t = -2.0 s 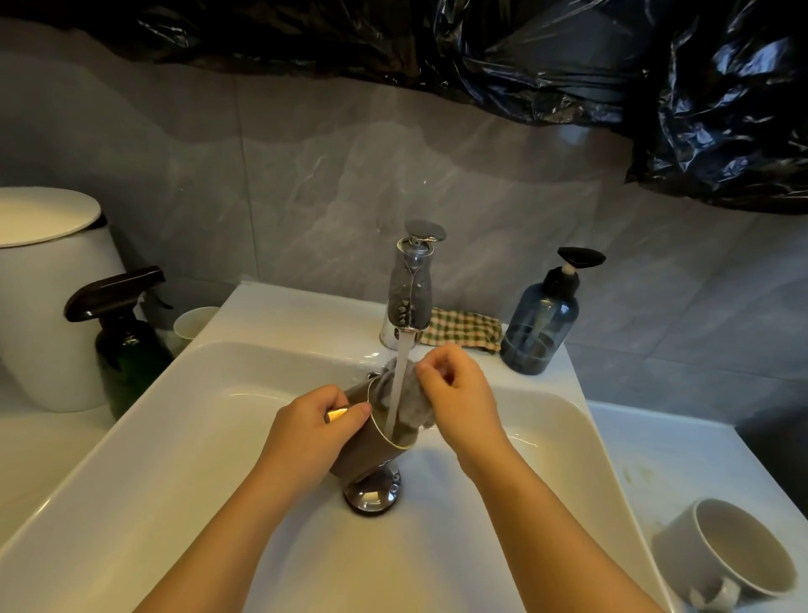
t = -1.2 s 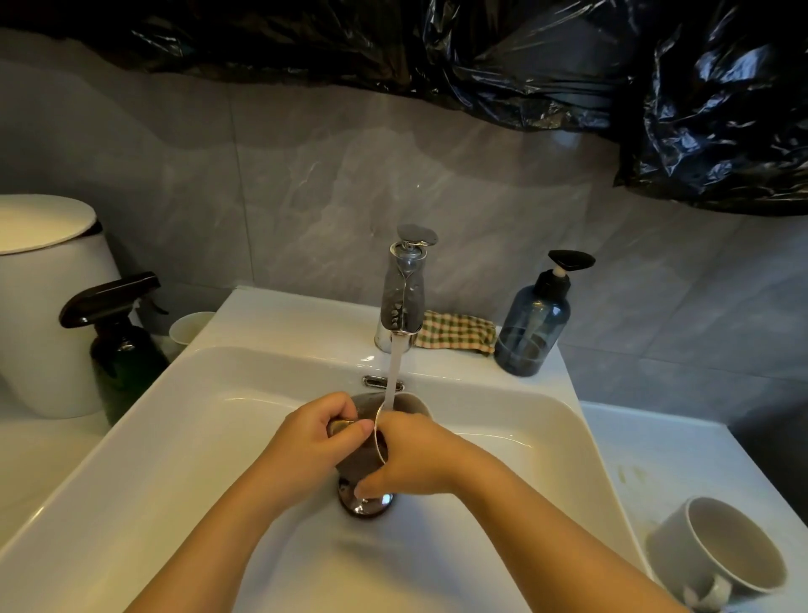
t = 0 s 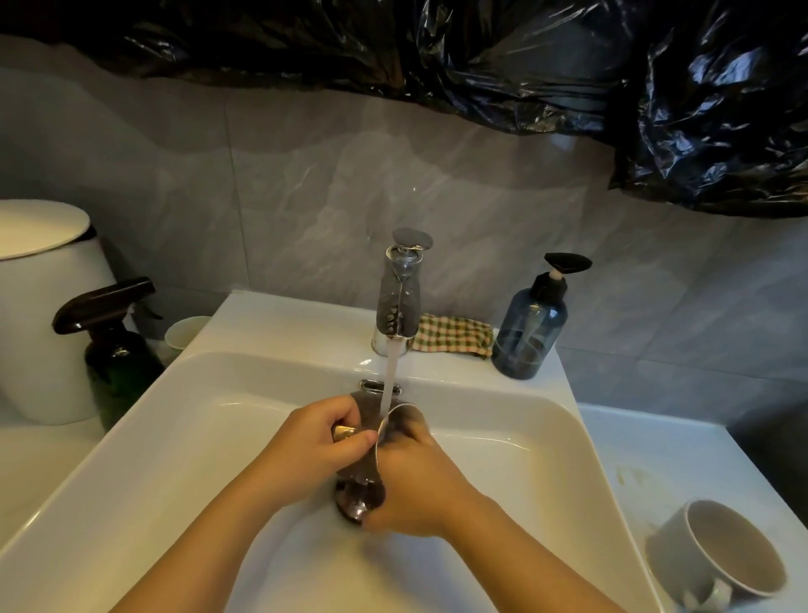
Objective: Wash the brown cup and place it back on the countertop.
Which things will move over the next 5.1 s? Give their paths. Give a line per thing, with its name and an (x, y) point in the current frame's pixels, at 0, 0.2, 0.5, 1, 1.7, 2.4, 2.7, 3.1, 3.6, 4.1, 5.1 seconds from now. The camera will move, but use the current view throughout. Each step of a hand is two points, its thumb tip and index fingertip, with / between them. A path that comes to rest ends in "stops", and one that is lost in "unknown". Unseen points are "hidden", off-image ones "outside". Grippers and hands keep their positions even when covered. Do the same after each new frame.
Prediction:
brown mug: (376, 432) (378, 426) (392, 443) (353, 444) (364, 445) (370, 451) (366, 453) (371, 454) (376, 451) (373, 450) (370, 449)
grey cloth: hidden hidden hidden hidden (404, 477) (402, 470) (409, 437) (408, 466) (405, 511) (399, 522) hidden
left hand: (377, 432)/(346, 439) (381, 430)/(351, 438) (390, 436)/(384, 397) (352, 396)/(366, 410) (361, 393)/(370, 403) (363, 401)/(377, 398) (367, 401)/(380, 413) (369, 405)/(379, 412) (383, 413)/(398, 420) (379, 405)/(392, 420) (377, 400)/(389, 414)
right hand: (359, 495)/(355, 453) (363, 469)/(361, 452) (374, 476)/(356, 444) (344, 500)/(341, 480) (373, 447)/(366, 449) (369, 442)/(345, 415) (356, 503)/(344, 476) (357, 511)/(339, 492) (363, 453)/(356, 422) (348, 471)/(341, 441) (356, 504)/(345, 449)

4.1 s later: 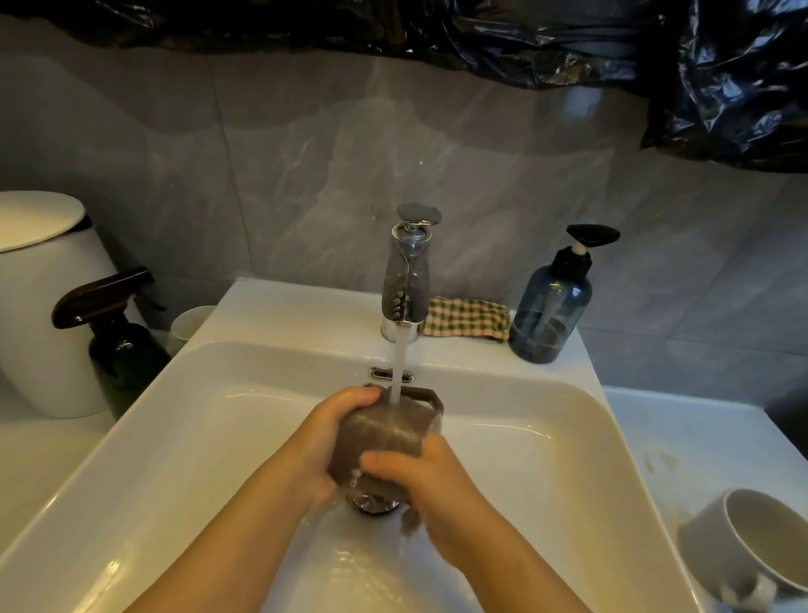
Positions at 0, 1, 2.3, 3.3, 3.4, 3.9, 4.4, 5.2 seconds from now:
brown mug: (383, 442) (380, 440) (389, 438) (370, 399) (392, 417) (368, 403) (417, 411) (421, 417)
grey cloth: (412, 518) hidden hidden (406, 434) (432, 411) (389, 458) (435, 495) (449, 485)
left hand: (388, 395)/(402, 410) (386, 390)/(399, 404) (389, 388)/(408, 410) (386, 373)/(366, 340) (413, 406)/(393, 346) (356, 357)/(356, 351) (441, 441)/(432, 360) (432, 457)/(452, 481)
right hand: (356, 465)/(348, 433) (367, 498)/(354, 440) (352, 500)/(342, 451) (419, 387)/(419, 359) (430, 390)/(416, 385) (390, 455)/(391, 374) (459, 371)/(428, 383) (475, 354)/(464, 350)

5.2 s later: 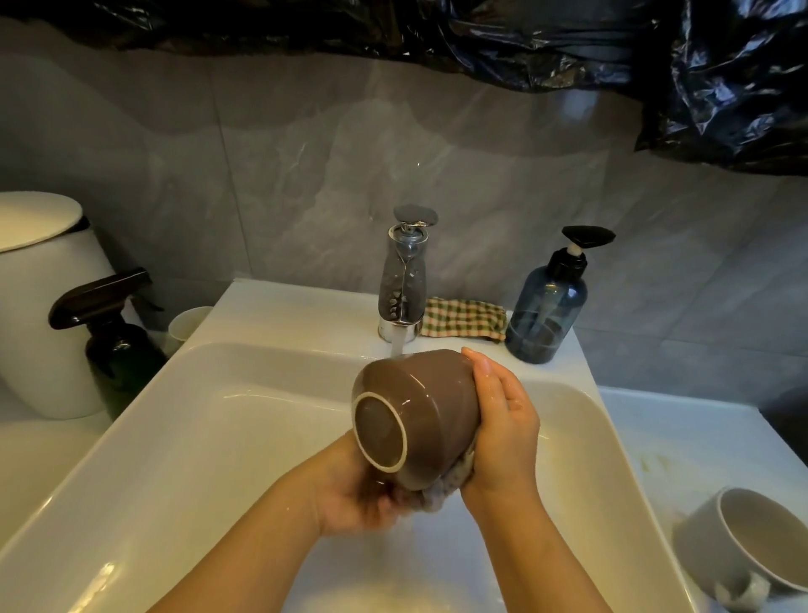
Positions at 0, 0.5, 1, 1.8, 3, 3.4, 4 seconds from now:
brown mug: (417, 417) (412, 431) (371, 429) (397, 421) (399, 435) (401, 413) (423, 409)
grey cloth: (444, 484) (449, 369) (384, 396) (466, 404) (438, 426) (426, 470) (426, 471)
left hand: (428, 457)/(448, 480) (367, 374)/(375, 398) (355, 365)/(377, 381) (359, 364)/(377, 393) (356, 380)/(357, 410) (343, 373)/(375, 397) (353, 373)/(362, 412)
right hand: (470, 354)/(460, 350) (465, 363)/(468, 362) (376, 422)/(374, 357) (483, 362)/(469, 380) (442, 367)/(423, 355) (427, 411)/(401, 412) (451, 410)/(400, 397)

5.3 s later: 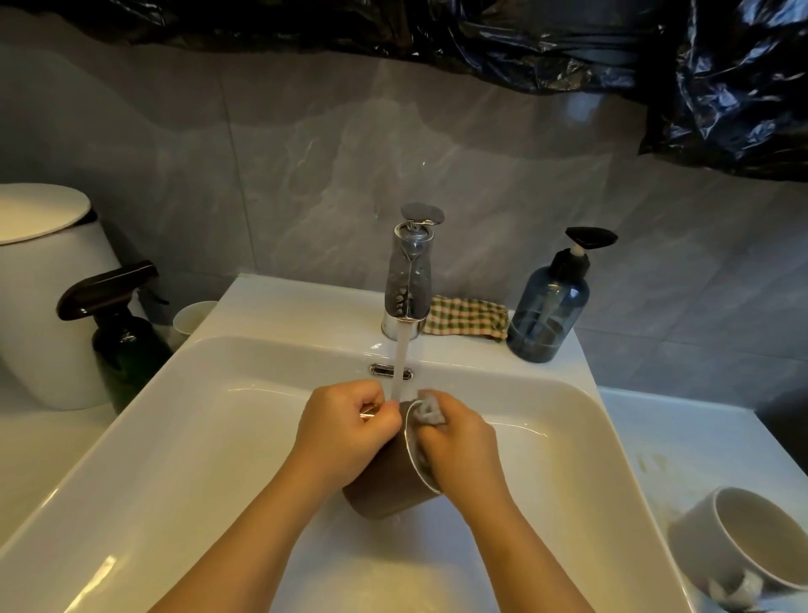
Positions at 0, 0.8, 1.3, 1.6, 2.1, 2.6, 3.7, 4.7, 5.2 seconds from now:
brown mug: (393, 465) (385, 442) (389, 444) (407, 387) (419, 428) (412, 419) (386, 463) (389, 436) (377, 418)
grey cloth: (427, 423) (439, 405) (407, 409) (389, 412) (478, 428) (451, 454) hidden hidden (451, 471)
left hand: (394, 406)/(370, 431) (346, 372)/(347, 398) (389, 383)/(407, 417) (363, 362)/(392, 387) (369, 373)/(367, 407) (384, 386)/(368, 428) (376, 423)/(350, 447) (386, 423)/(356, 447) (373, 403)/(341, 432)
right hand: (423, 409)/(408, 403) (409, 383)/(421, 387) (400, 405)/(386, 394) (366, 434)/(353, 402) (446, 400)/(425, 400) (446, 414)/(419, 407) (391, 460)/(385, 463) (386, 438)/(373, 452) (421, 426)/(438, 446)

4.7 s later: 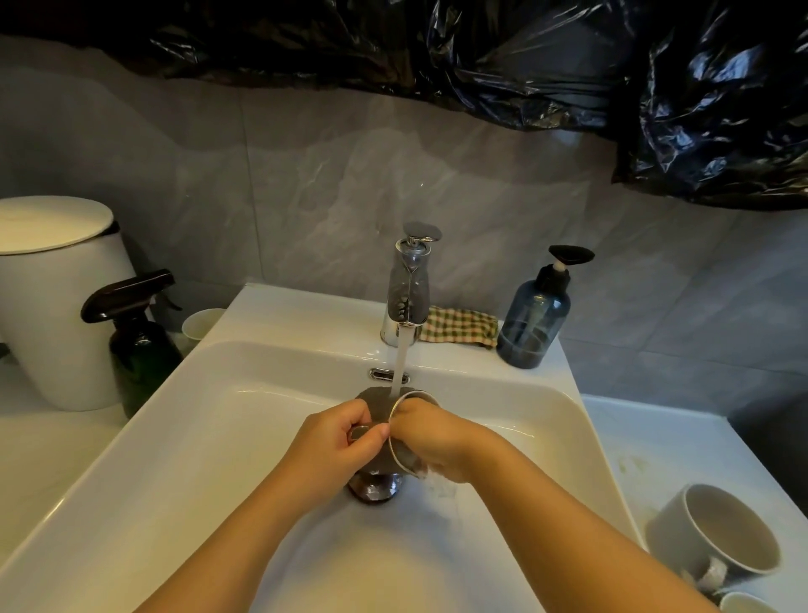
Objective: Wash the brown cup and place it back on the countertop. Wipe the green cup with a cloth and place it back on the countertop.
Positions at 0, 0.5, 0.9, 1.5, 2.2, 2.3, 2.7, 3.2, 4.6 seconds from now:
brown mug: (389, 432) (376, 412) (369, 436) (367, 423) (350, 394) (351, 393) (371, 412) (398, 433) outside
grey cloth: hidden (446, 464) (450, 468) (436, 296) (489, 496) (493, 508) (513, 547) hidden outside
left hand: (386, 421)/(360, 440) (375, 401)/(346, 426) (342, 396)/(323, 429) (345, 378)/(323, 412) (373, 447)/(341, 456) (333, 493)/(318, 478) (354, 522)/(349, 488) (407, 517)/(386, 500) outside
right hand: (386, 435)/(374, 448) (418, 422)/(434, 440) (424, 431)/(418, 420) (428, 290)/(425, 224) (462, 469)/(478, 472) (463, 483)/(479, 473) (488, 471)/(515, 515) (548, 517)/(574, 539) outside

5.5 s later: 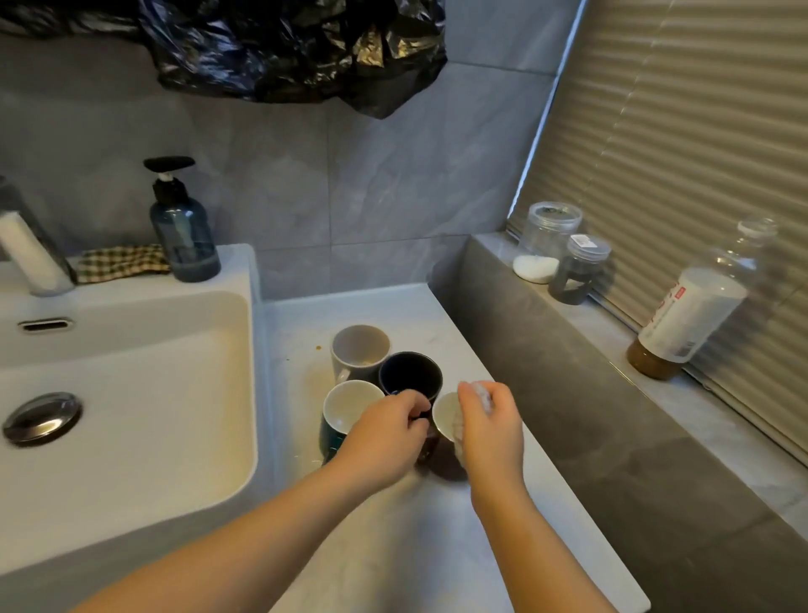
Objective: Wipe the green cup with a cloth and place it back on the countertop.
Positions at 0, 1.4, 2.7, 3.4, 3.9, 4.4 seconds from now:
grey cloth: (475, 411) hidden (195, 368) (430, 353) (412, 331) (412, 349)
black mug: (409, 382) (409, 401) stops
left hand: (422, 409)/(428, 390) (64, 451)/(68, 429) (210, 364)/(215, 350) (388, 331)/(383, 301) (381, 298)/(379, 314) (385, 317)/(355, 274)
right hand: (463, 383)/(460, 394) (116, 426)/(100, 436) (207, 362)/(177, 348) (459, 291)/(443, 296) (445, 284)/(429, 299) (468, 317)/(477, 284)

